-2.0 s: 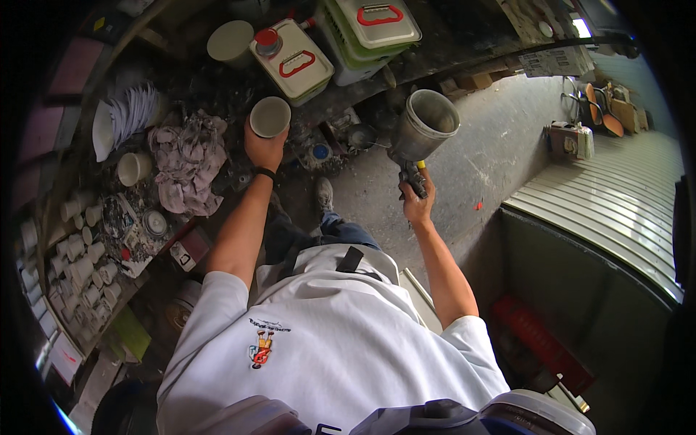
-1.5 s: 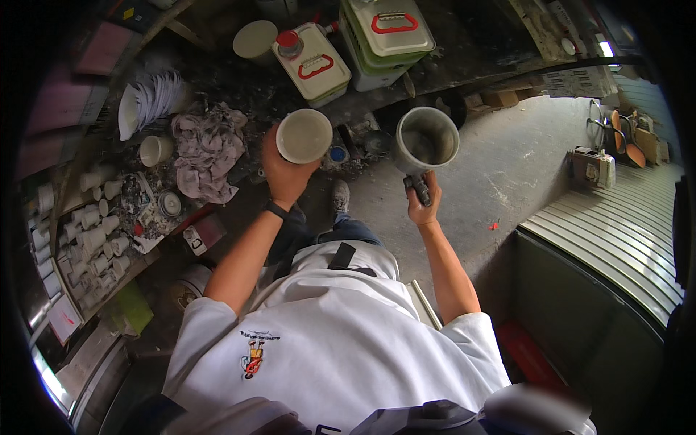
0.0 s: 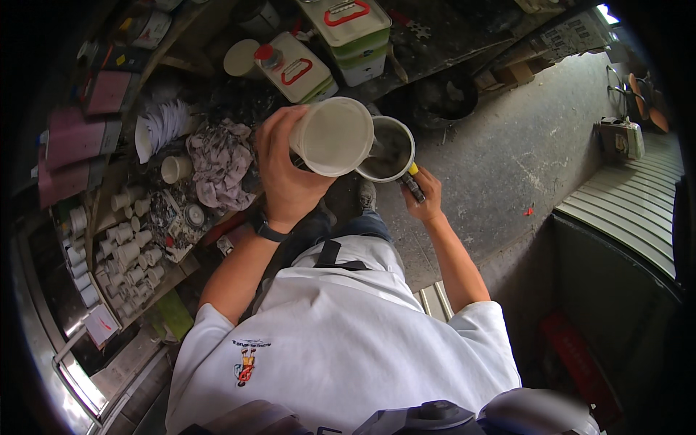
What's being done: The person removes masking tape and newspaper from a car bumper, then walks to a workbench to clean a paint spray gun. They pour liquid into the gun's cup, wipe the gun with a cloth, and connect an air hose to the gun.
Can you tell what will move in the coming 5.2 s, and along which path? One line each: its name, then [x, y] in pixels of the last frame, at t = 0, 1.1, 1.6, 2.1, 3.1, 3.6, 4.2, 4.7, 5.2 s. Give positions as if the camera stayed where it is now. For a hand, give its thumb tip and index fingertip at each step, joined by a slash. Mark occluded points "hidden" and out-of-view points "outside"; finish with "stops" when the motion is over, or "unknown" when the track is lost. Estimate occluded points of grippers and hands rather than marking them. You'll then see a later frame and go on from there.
paint spray gun with metal cup: [396, 165] [435, 143] [446, 147] [335, 179] [314, 175] [307, 183] [534, 234] [557, 198] [525, 171]
white plastic mixing cup: [332, 137] [295, 121] [287, 122] stops
round gray spray gun lid: [195, 215] [195, 215] [195, 215] [202, 210] [214, 171] [192, 206] [496, 219] [523, 181] [498, 137]
left hand: [336, 158]/[306, 110] [312, 130]/[287, 113] [235, 208]/[209, 201] [215, 213]/[191, 200] [244, 188]/[224, 134] [230, 227]/[220, 157] [270, 228]/[271, 206] [267, 239]/[267, 226] [262, 245]/[262, 232]
right hand: [404, 188]/[405, 170] [428, 183]/[429, 173] [434, 188]/[437, 173] [340, 214]/[335, 197] [332, 217]/[332, 196] [341, 231]/[336, 198] [548, 256]/[558, 233] [571, 227]/[579, 215] [536, 210]/[545, 193]

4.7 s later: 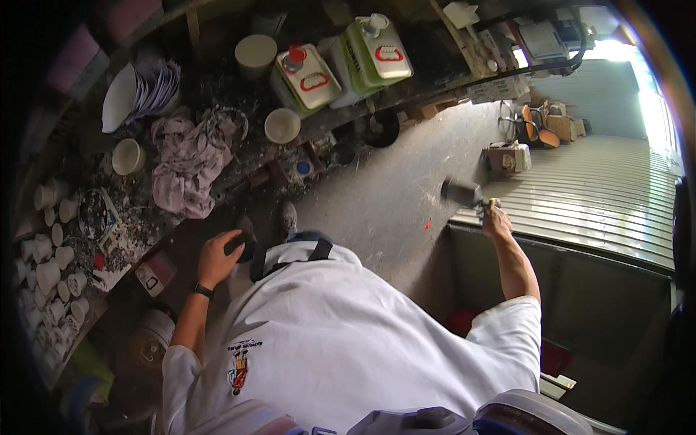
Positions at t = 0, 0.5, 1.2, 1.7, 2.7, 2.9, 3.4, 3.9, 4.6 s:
paint spray gun with metal cup: [474, 199] [450, 183] [439, 188] [444, 183] [431, 181] [428, 188] [429, 205] [429, 212] [342, 193]
round gray spray gun lid: [447, 190] [430, 160] [415, 170] [423, 165] [413, 158] [412, 163] [430, 173] [425, 184] [325, 164]
left hand: [241, 247]/[239, 234] [229, 257]/[226, 243] [226, 256]/[223, 243] [223, 260]/[218, 248] [218, 263]/[212, 252] [216, 262]/[210, 251] [213, 253]/[209, 239] [218, 255]/[215, 243] [251, 197]/[238, 149]
right hand: [487, 216]/[492, 207] [461, 209]/[465, 196] [453, 208]/[456, 196] [457, 202]/[459, 193] [443, 201]/[446, 197] [438, 211]/[441, 202] [426, 224]/[431, 223] [431, 234]/[435, 229] [361, 223]/[358, 212]

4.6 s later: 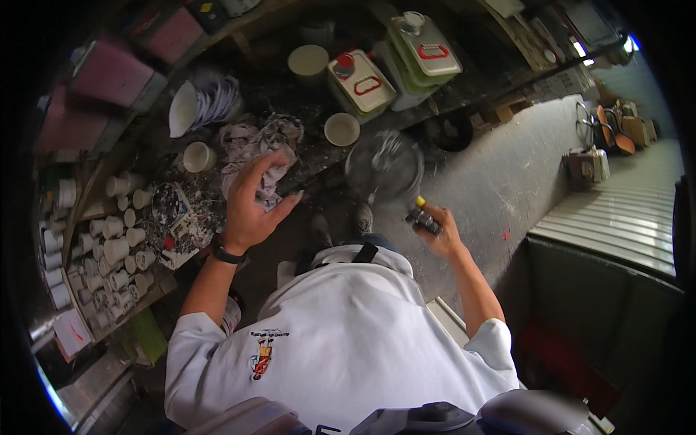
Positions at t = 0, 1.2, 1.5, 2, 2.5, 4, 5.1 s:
paint spray gun with metal cup: [401, 196] [340, 195] [338, 197] [335, 202] [320, 180] [347, 182] [457, 158]
round gray spray gun lid: [384, 166] [316, 196] [301, 203] [301, 200] [294, 137] [306, 147] [214, 213]
crumpled pinkish cloth rag: [257, 150] [260, 167] [277, 161] [274, 168] [237, 163] [252, 159] [252, 159]
left hand: [296, 195]/[282, 152] [278, 172]/[287, 175] [274, 165]/[287, 174] [272, 169]/[282, 164] [235, 160]/[229, 143] [318, 169]/[306, 111] [201, 221]/[209, 209]
right hand: [420, 228]/[417, 215] [375, 211]/[364, 192] [371, 215]/[362, 196] [361, 221]/[355, 202] [341, 219]/[339, 205] [370, 222]/[365, 192] [450, 193]/[451, 181]

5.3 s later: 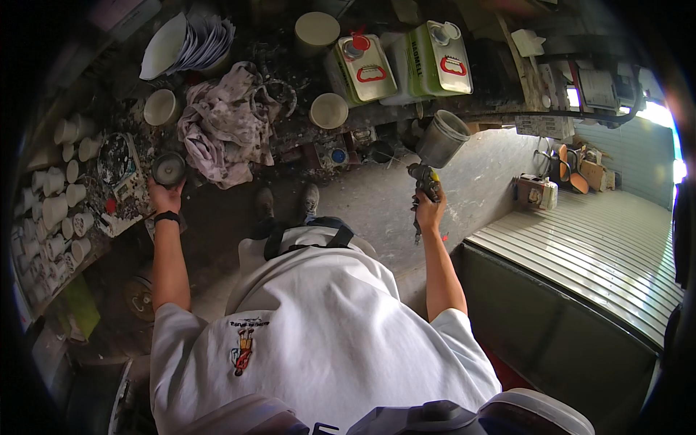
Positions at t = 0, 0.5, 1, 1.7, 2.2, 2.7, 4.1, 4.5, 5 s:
paint spray gun with metal cup: [433, 161] [439, 163] [414, 182] [410, 176] [428, 181] [433, 176] [407, 182] [406, 186] [405, 190]
white plastic mixing cup: [328, 111] [328, 111] [328, 111] [328, 111] [328, 111] [325, 113] [460, 154] [458, 159] [443, 160]
left hand: [151, 175]/[159, 165] [150, 182]/[152, 178] [165, 204]/[161, 202] [206, 216]/[192, 208] [309, 180]/[291, 148] [333, 124]/[314, 102] [426, 163]/[448, 126] [424, 165]/[450, 132] [411, 168]/[437, 133]
right hand: [419, 192]/[422, 181] [425, 194]/[429, 182] [421, 208]/[424, 197] [427, 191]/[428, 190] [434, 208]/[437, 200] [418, 202]/[423, 188] [406, 199]/[412, 190] [405, 203]/[410, 190] [405, 208]/[409, 198]

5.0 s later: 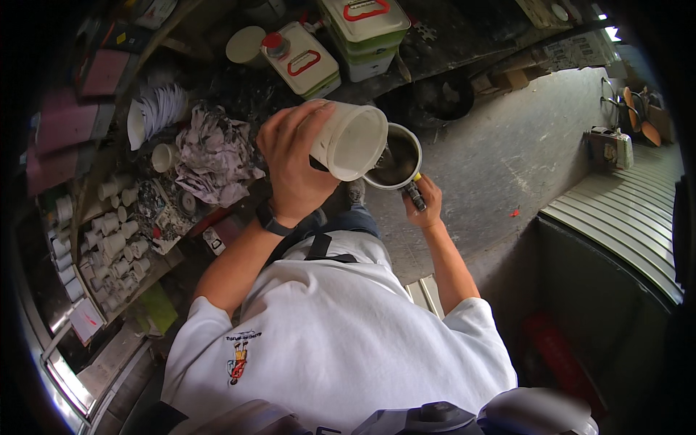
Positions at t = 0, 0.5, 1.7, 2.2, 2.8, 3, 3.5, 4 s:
paint spray gun with metal cup: [402, 173] [419, 160] [432, 172] [434, 168] [392, 187] [345, 195] [367, 194] [497, 248]
white plastic mixing cup: [348, 140] [284, 123] [281, 109] [281, 109] [281, 109] [281, 109] [281, 109] hidden
round gray spray gun lid: [187, 201] [187, 201] [187, 201] [187, 201] [189, 204] [190, 203] [297, 197] [545, 257]
left hand: [342, 157]/[334, 108] [306, 139]/[285, 113] [314, 162]/[279, 136] [206, 209]/[179, 207] [203, 208]/[173, 198] [202, 220]/[170, 186] [306, 237]/[314, 151] [523, 268]/[566, 260]
right hand: [407, 194]/[409, 181] [407, 195]/[412, 182] [428, 199]/[432, 184] [426, 200]/[433, 183] [385, 218]/[390, 204] [346, 229]/[347, 218] [379, 231]/[382, 221] [487, 284]/[493, 268]

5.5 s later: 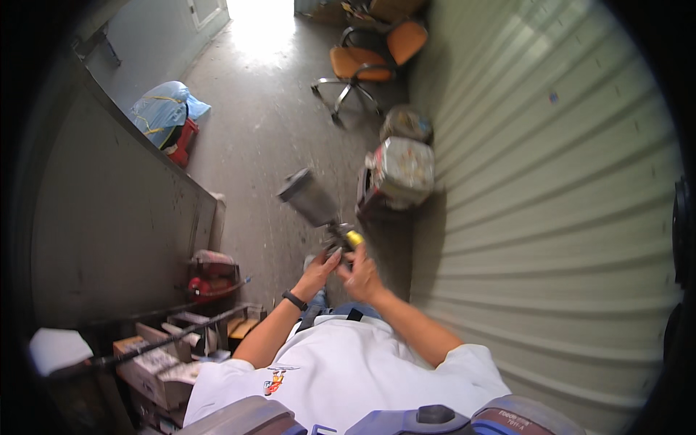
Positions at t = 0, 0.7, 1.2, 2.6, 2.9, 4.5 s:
paint spray gun with metal cup: [326, 220] [256, 94] [240, 64] outside hidden outside
round gray spray gun lid: [295, 184] [254, 78] [246, 54] outside hidden outside
left hand: [329, 253]/[335, 254] [238, 184]/[236, 193] [238, 69]/[234, 75] outside outside/[243, 2] outside
right hand: [344, 267]/[358, 239] [342, 88]/[345, 90] [332, 57]/[334, 59] outside outside outside

